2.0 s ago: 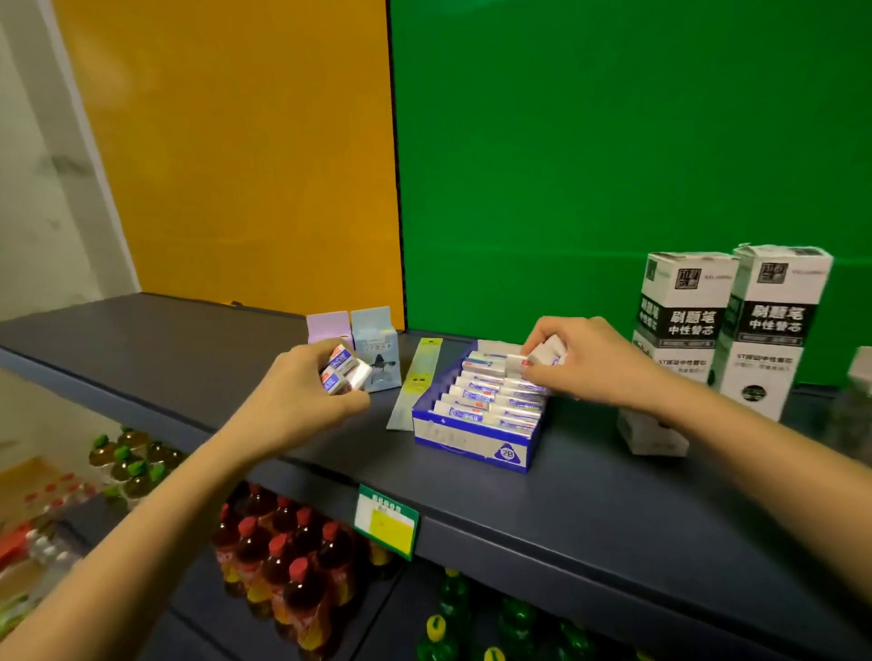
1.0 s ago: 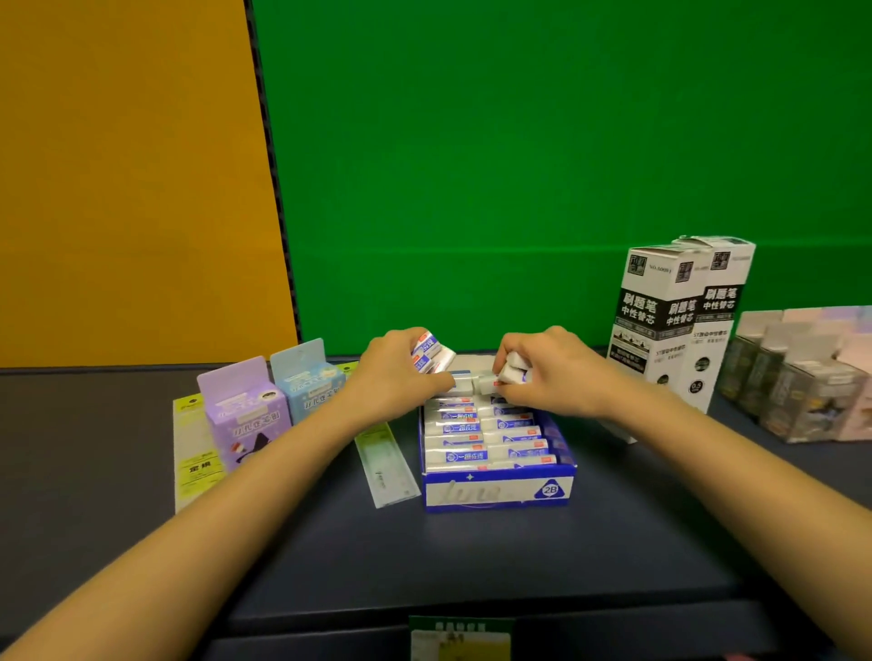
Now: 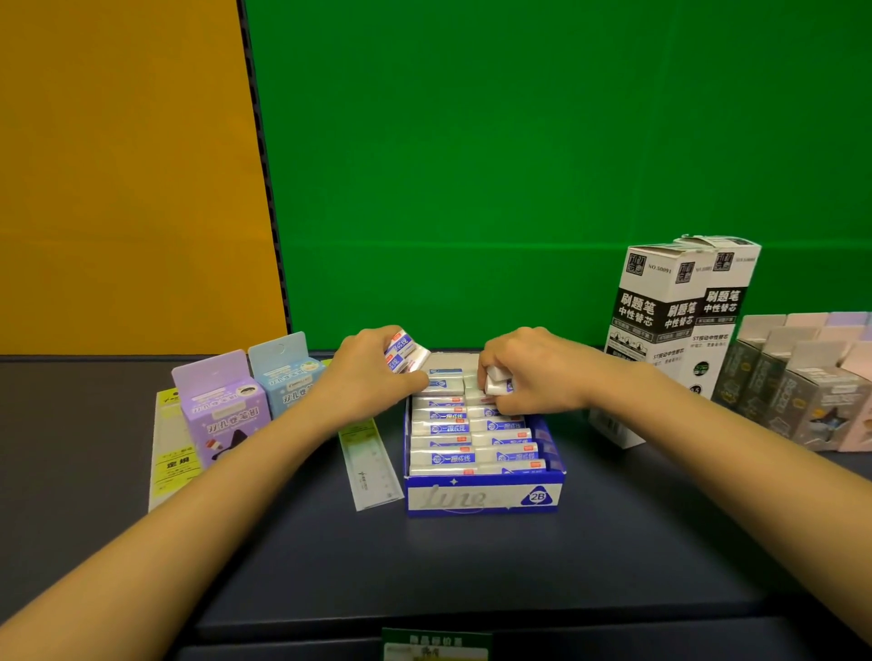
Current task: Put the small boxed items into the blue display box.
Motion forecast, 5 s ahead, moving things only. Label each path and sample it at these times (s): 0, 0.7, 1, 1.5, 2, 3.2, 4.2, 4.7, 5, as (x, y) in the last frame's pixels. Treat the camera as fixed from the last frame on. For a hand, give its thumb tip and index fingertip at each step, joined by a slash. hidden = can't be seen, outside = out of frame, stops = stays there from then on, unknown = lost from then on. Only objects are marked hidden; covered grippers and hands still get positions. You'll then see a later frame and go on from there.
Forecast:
small white and blue boxed eraser: (499, 382) (519, 348) (555, 385) (606, 475) stops
left hand: (426, 373)/(412, 362) (425, 376)/(411, 362) (425, 379)/(414, 364) (426, 381)/(414, 369) (422, 383)/(413, 371) (419, 395)/(414, 376) (413, 366)/(416, 361) stops
right hand: (494, 401)/(488, 385) (491, 356)/(494, 352) (514, 367)/(530, 359) (552, 397)/(543, 382) (474, 361)/(470, 354) (431, 364)/(418, 358) (494, 395)/(490, 382) (497, 405)/(488, 386) (497, 398)/(489, 399)

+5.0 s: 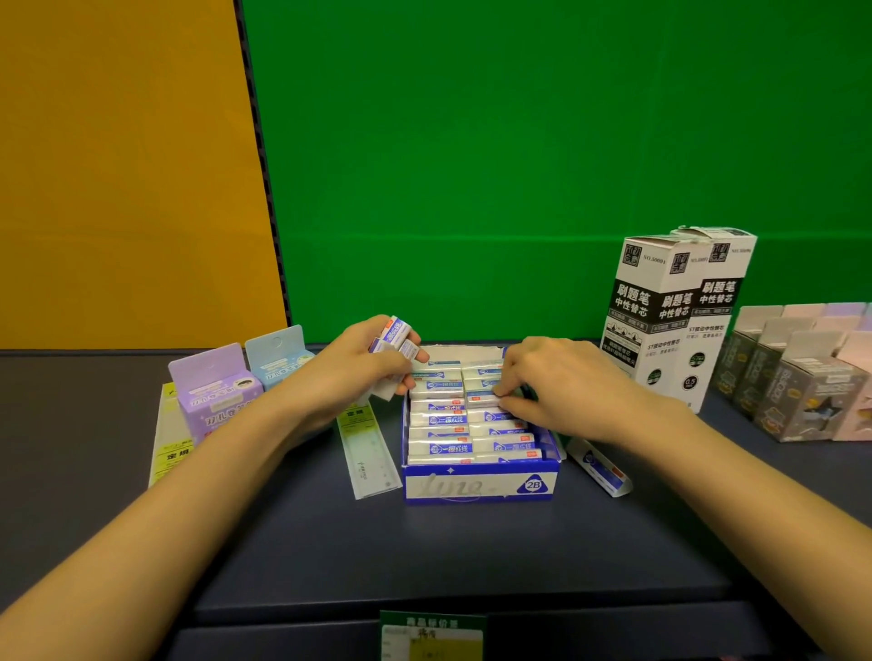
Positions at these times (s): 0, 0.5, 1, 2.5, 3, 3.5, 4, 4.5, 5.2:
bunch of small white and blue boxed erasers: (395, 341) (401, 340) (393, 341) (393, 361) (400, 365) (384, 355) (412, 364) (446, 398) (453, 408)
small white and blue boxed eraser: hidden hidden (427, 364) (422, 357) (446, 376) (495, 404) (491, 409) (497, 409) hidden
left hand: (412, 359)/(421, 344) (425, 359)/(444, 334) (418, 354)/(429, 330) (437, 379)/(431, 372) (453, 387)/(452, 364) (411, 354)/(428, 352) (419, 360)/(442, 357) (457, 413)/(457, 392) (460, 418)/(464, 411)
right hand: (494, 389)/(487, 390) (410, 353)/(418, 339) (429, 354)/(439, 348) (416, 367)/(422, 351) (445, 366)/(445, 369) (492, 408)/(482, 393) (493, 407)/(492, 410) (510, 395)/(504, 396) (562, 397)/(541, 394)

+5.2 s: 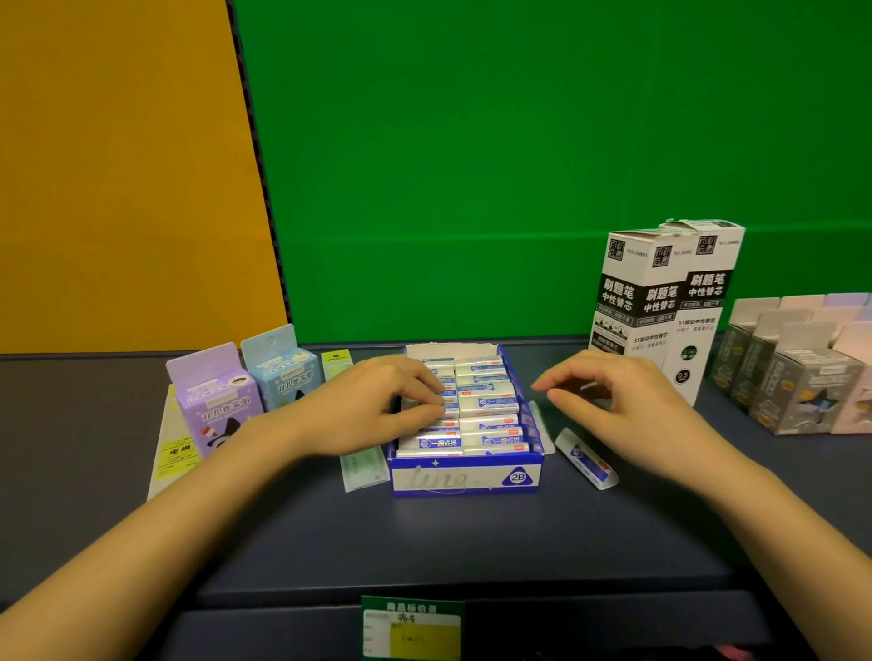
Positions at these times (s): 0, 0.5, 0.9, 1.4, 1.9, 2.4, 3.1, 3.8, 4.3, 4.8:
small white and blue boxed eraser: (587, 459) (596, 447) (626, 429) (647, 413) (532, 398) (492, 416) (493, 417) (488, 417) hidden hidden
small white and blue boxed eraser: (542, 429) (542, 429) (544, 441) (577, 436) (448, 342) (429, 387) (432, 416) (435, 417) hidden hidden
left hand: (447, 413)/(453, 406) (540, 398)/(555, 382) (553, 437)/(559, 413) (582, 441)/(576, 426) (451, 352)/(465, 352) (429, 383)/(442, 380) (438, 421)/(449, 392) (442, 407)/(450, 387) (416, 390)/(419, 372) (252, 435)/(203, 359)
right hand: (547, 391)/(526, 388) (573, 438)/(570, 431) (604, 422)/(592, 411) (611, 417)/(608, 401) (512, 392)/(491, 382) (473, 423)/(459, 402) (478, 418)/(469, 408) (482, 410)/(469, 398) (476, 390)/(467, 389) (305, 403)/(288, 336)

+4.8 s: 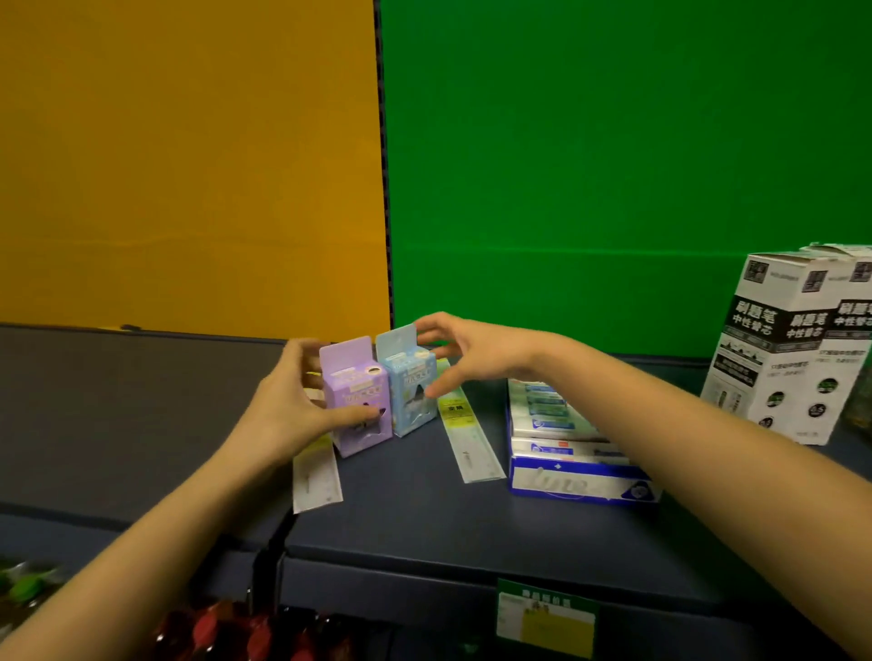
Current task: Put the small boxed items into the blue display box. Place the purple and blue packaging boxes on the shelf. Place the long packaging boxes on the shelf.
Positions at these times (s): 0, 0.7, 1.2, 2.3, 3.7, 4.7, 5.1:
purple packaging box with star window: (357, 397) (523, 319) outside outside outside stops
light blue packaging box with star window: (409, 380) (637, 321) outside outside outside stops
long white and black pen refill box: (770, 348) (770, 348) (770, 348) (770, 348) (770, 348) (773, 361) (814, 327)
long white and black pen refill box: (841, 345) (841, 345) (841, 345) (841, 345) (841, 345) (843, 350) outside
left hand: (387, 420)/(343, 349) (533, 345)/(527, 279) outside outside outside (817, 379)/(735, 318) (859, 322)/(786, 302)
right hand: (428, 397)/(409, 334) (650, 329)/(641, 286) outside outside outside (848, 325)/(844, 268) outside

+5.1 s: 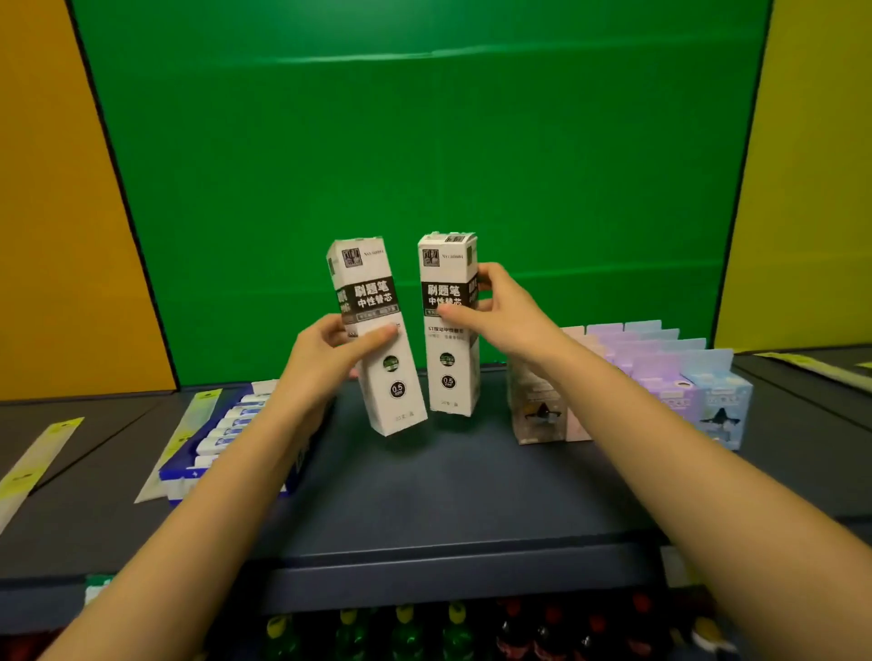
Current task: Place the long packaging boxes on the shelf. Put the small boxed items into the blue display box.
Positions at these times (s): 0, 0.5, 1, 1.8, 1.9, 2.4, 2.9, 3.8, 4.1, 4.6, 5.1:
long white and black pen refill box: (377, 337) (685, 334) outside outside outside outside outside outside outside stops
long white and black pen refill box: (451, 324) (819, 345) outside outside outside outside outside outside outside stops
left hand: (394, 330)/(378, 319) (690, 337)/(673, 313) outside outside outside outside outside outside outside outside outside
right hand: (436, 308)/(458, 274) (833, 298)/(828, 265) outside outside outside outside outside outside outside outside outside

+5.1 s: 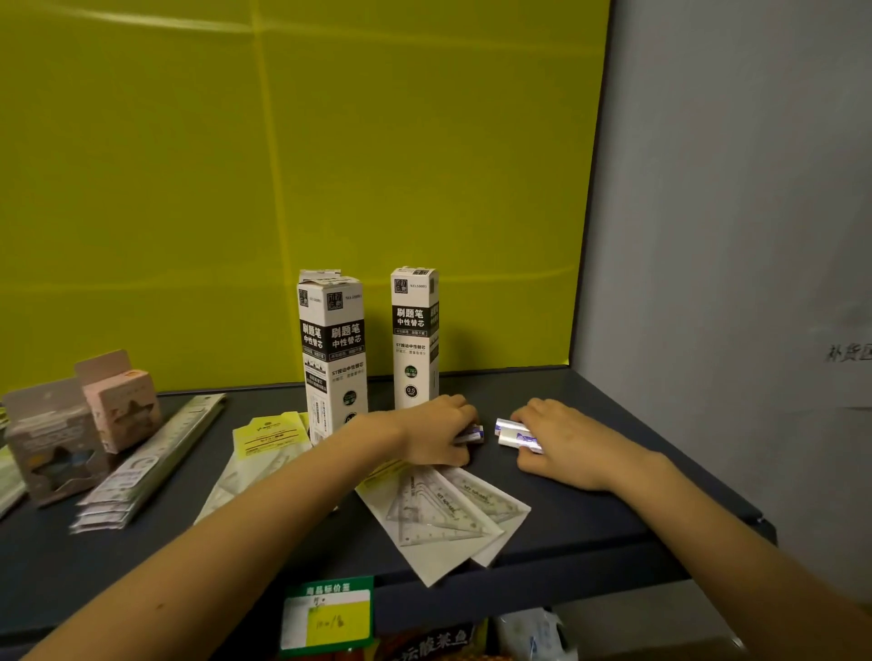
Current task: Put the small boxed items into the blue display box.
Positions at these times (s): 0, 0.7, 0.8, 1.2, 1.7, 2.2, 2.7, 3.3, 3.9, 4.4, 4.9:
bunch of small white and blue boxed erasers: (469, 435) (297, 397) (167, 421) outside hidden hidden hidden outside outside outside outside
pair of small white and blue boxed erasers: (518, 436) (479, 393) (422, 390) outside hidden hidden outside outside outside outside outside
left hand: (471, 449)/(475, 422) (320, 395)/(319, 389) (202, 421)/(199, 418) outside unknown
right hand: (512, 443)/(506, 413) (464, 399)/(469, 410) (406, 395)/(416, 410) outside unknown

